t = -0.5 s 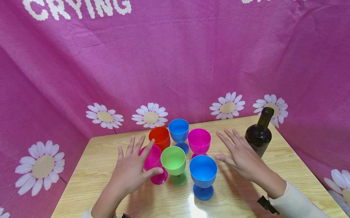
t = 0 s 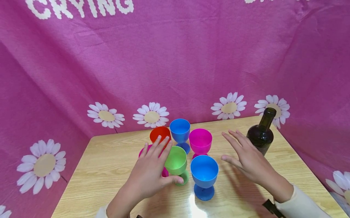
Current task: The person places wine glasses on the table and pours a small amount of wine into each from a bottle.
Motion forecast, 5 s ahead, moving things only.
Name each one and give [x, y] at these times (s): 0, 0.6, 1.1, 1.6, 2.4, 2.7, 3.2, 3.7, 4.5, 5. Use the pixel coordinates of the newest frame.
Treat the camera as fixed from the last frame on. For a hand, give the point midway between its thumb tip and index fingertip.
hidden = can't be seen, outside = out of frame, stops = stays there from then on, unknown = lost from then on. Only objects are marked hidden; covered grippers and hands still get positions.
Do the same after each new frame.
left hand: [180, 157] [206, 163] [214, 162] [214, 162] [212, 161] stops
right hand: [221, 143] [228, 143] [232, 145] [241, 143] [266, 136] [263, 137] [256, 139] [253, 138] [252, 139] [251, 141]

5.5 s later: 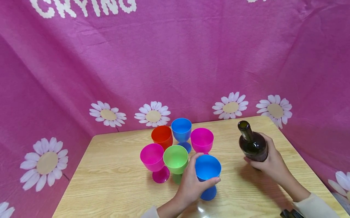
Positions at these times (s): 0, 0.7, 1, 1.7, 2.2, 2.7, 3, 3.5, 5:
dark green wine bottle: [254, 148] [251, 153] [251, 154] [254, 160] [257, 160] [259, 159] [260, 158] [261, 157] [262, 155]
right hand: [250, 145] [247, 150] [247, 152] [249, 156] [247, 158] [251, 156] [251, 156] [253, 155] [254, 154]

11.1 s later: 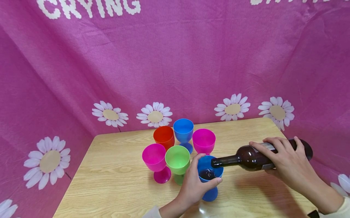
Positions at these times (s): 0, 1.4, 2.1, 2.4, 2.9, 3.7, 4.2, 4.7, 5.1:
dark green wine bottle: [265, 156] [265, 156] [264, 158] [263, 160] [261, 162] [253, 158] [250, 153] [248, 149] [248, 146]
right hand: [256, 155] [256, 156] [256, 158] [255, 159] [254, 160] [248, 155] [246, 151] [244, 146] [246, 141]

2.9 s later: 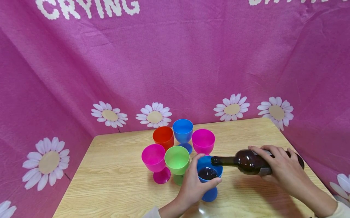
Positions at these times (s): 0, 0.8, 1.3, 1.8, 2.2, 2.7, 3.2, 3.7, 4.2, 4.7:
dark green wine bottle: [260, 162] [253, 158] [249, 153] [247, 149] [248, 146] [252, 145] stops
left hand: [213, 161] [213, 162] [213, 162] [213, 162] [213, 162] [213, 162] [213, 161] [213, 161] [215, 157] [212, 138]
right hand: [253, 160] [247, 155] [245, 151] [244, 146] [245, 141] [249, 140] stops

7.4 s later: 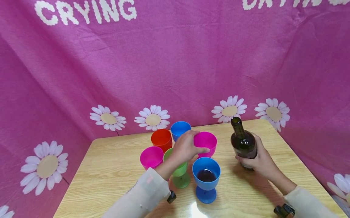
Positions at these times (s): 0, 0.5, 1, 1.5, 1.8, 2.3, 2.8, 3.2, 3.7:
dark green wine bottle: [244, 145] [246, 141] [248, 142] [252, 143] [254, 142] [255, 140] stops
right hand: [241, 142] [243, 140] [244, 140] [244, 141] [245, 139] stops

